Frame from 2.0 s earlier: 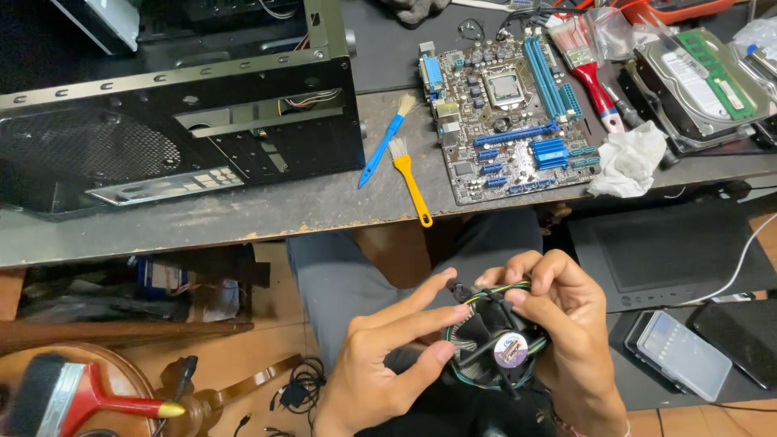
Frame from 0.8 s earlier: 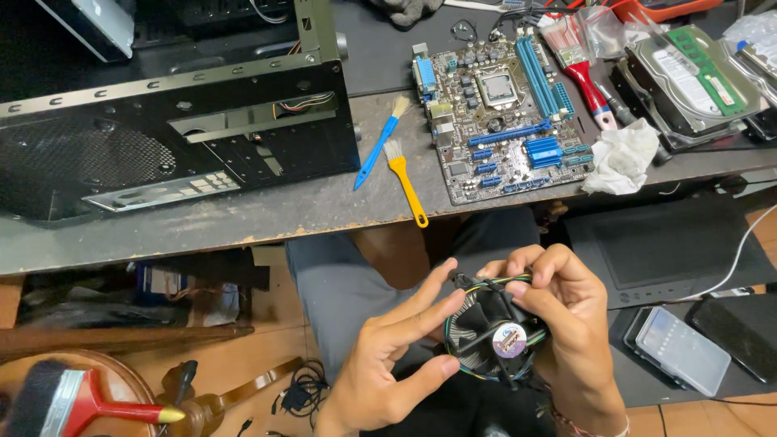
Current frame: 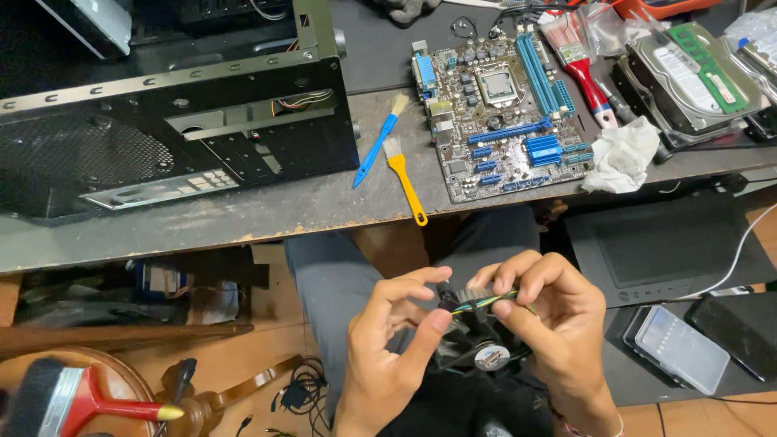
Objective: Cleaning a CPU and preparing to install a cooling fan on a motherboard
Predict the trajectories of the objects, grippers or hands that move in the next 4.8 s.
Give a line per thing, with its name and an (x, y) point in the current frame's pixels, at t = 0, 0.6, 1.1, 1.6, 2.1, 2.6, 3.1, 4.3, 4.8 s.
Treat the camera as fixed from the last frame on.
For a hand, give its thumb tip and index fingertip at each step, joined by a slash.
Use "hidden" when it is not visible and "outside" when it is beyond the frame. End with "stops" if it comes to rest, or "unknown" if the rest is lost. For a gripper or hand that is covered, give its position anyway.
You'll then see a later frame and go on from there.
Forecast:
CPU cooling fan with round heatsink: (481, 330) (473, 331) (471, 331) (472, 336) (480, 331) (463, 310) (439, 318) (442, 308) (441, 296)
left hand: (444, 314)/(430, 302) (448, 320)/(446, 284) (441, 315)/(444, 284) (442, 317)/(445, 273) (436, 330)/(446, 276) (424, 324)/(426, 262) (391, 308)/(415, 260) (402, 296)/(419, 255) (399, 293)/(409, 248)
right hand: (496, 303)/(527, 306) (486, 317)/(514, 313) (482, 309)/(511, 313) (487, 289)/(514, 297) (495, 277)/(521, 283) (506, 274)/(518, 277) (510, 334)/(502, 308) (495, 343)/(488, 333) (488, 324)/(503, 312)

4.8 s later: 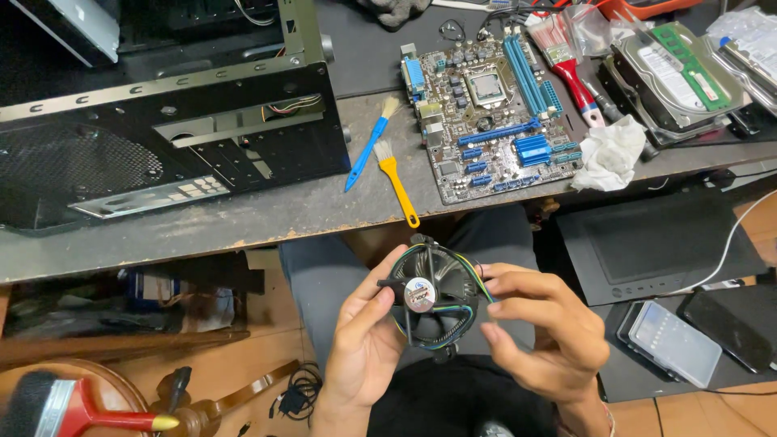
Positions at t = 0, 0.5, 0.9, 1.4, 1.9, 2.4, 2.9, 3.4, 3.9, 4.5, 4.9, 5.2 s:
CPU cooling fan with round heatsink: (435, 295) (448, 292) (446, 295) (447, 291) stops
left hand: (393, 294)/(403, 249) (409, 315)/(404, 262) (407, 317)/(402, 263) (417, 328)/(397, 275) (415, 330)/(399, 277) (410, 336)/(398, 279) (397, 323)/(397, 279) (401, 313)/(395, 282) (401, 312)/(394, 283) (403, 316)/(394, 284) (405, 318)/(394, 284) (413, 323)/(401, 284)
right hand: (481, 321)/(496, 309) (515, 271)/(521, 263) (516, 277)/(512, 277) (515, 275)/(504, 252) (514, 280)/(498, 250) (511, 282)/(497, 249) (511, 282)/(498, 249) (506, 286)/(488, 256) (486, 307)/(493, 267) (492, 305)/(494, 269) (499, 306)/(494, 265) (479, 304)/(493, 264)

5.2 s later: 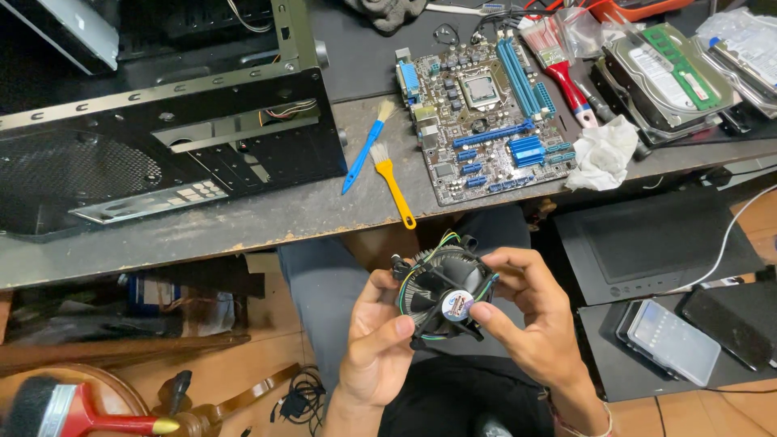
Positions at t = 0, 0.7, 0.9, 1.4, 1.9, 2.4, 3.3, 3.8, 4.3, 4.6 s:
CPU cooling fan with round heatsink: (447, 291) (449, 281) (469, 234) (508, 90) (494, 91) (493, 92) (487, 103) (483, 104) (499, 114) (502, 109)
left hand: (409, 323)/(397, 285) (406, 301)/(399, 274) (453, 278)/(425, 215) (500, 141)/(461, 74) (487, 134)/(455, 74) (488, 135)/(450, 68) (477, 139)/(448, 65) (474, 141)/(450, 69) (478, 153)/(467, 75) (481, 151)/(469, 74)
right hand: (475, 304)/(488, 265) (480, 297)/(491, 258) (495, 254)/(511, 203) (553, 86)/(546, 57) (536, 93)/(534, 58) (538, 103)/(536, 69) (536, 109)/(525, 80) (536, 112)/(523, 84) (567, 111)/(548, 78) (577, 96)/(553, 53)

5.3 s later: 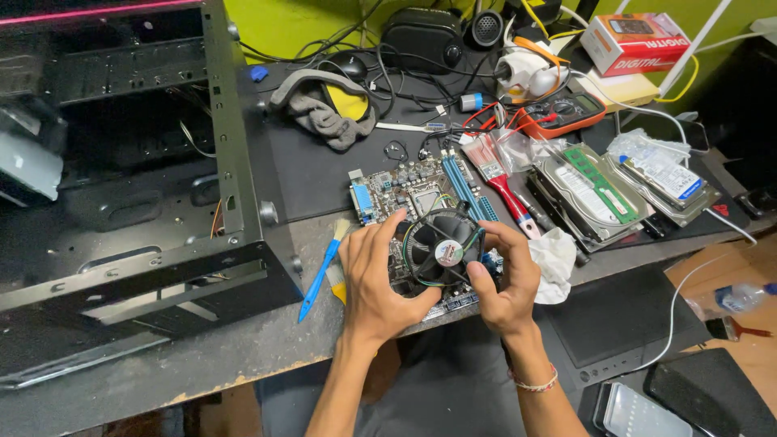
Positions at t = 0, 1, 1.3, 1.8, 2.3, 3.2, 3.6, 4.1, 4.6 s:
CPU cooling fan with round heatsink: (443, 248) (345, 331) (270, 367) (243, 385) (394, 326) (637, 327) (680, 269) (682, 242) (712, 244)
left hand: (432, 283)/(401, 210) (327, 381)/(272, 311) (266, 420)/(191, 363) outside/(142, 393) (367, 379)/(352, 330) (637, 349)/(658, 267) (660, 303)/(691, 217) (693, 282)/(683, 184) (687, 234)/(644, 189)
right hand: (474, 263)/(487, 221) (383, 331)/(376, 289) (295, 417)/(279, 329) (256, 424)/(254, 345) (430, 385)/(404, 276) (679, 352)/(611, 314) (735, 310)/(683, 268) (705, 274)/(693, 260) (745, 274)/(734, 257)

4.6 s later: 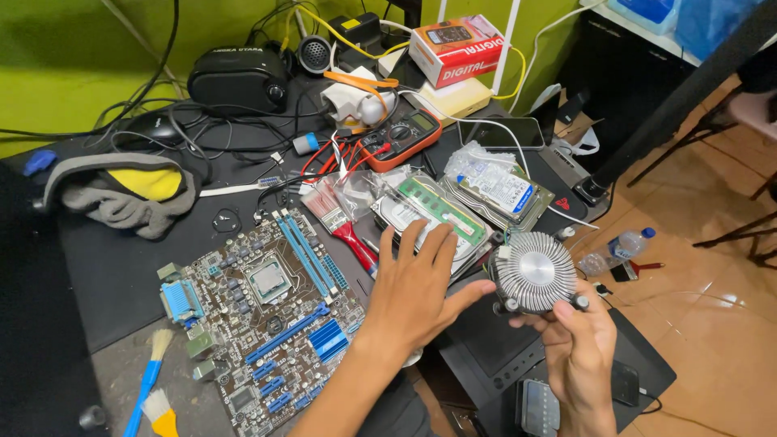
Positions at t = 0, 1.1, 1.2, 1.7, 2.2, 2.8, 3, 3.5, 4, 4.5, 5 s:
CPU cooling fan with round heatsink: (534, 272) (456, 229) stops
left hand: (491, 287)/(452, 238) (401, 263)/(410, 227) (402, 265)/(411, 230) (405, 259)/(414, 255) (384, 289)/(390, 276) outside outside outside/(142, 410) (164, 372)/(141, 351) (136, 387)/(141, 373) (130, 314)/(146, 294)
right hand: (561, 305)/(554, 283) (475, 260)/(488, 232) (475, 264)/(508, 227) (491, 289)/(500, 286) (475, 303)/(467, 311) (267, 433)/(270, 419) outside outside (166, 347)/(174, 344) (211, 408)/(217, 401) (268, 318)/(283, 327)

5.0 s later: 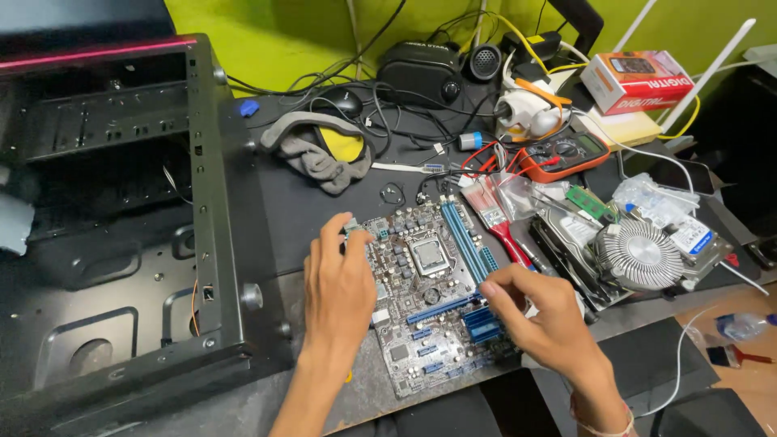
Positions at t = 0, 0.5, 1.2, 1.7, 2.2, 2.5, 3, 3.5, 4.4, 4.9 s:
crumpled white tissue: (532, 352) (532, 352) (532, 352) (551, 326) (558, 297) (564, 285) (545, 272) (499, 203) (512, 179) (512, 179)
left hand: (351, 254)/(365, 241) (404, 216)/(407, 209) (401, 212)/(405, 203) (456, 238)/(463, 229) (536, 283)/(538, 260) (530, 281)/(539, 259) (478, 226)/(503, 225) (423, 205)/(439, 204) (417, 205)/(429, 202) (419, 207)/(430, 200)
right hand: (486, 289)/(491, 301) (457, 187)/(458, 193) (456, 160)/(455, 167) (541, 336)/(549, 320) (580, 323)/(573, 299) (588, 306)/(576, 279) (555, 280)/(557, 256) (497, 236)/(500, 221) (474, 196)/(450, 189) (454, 199)/(457, 193)

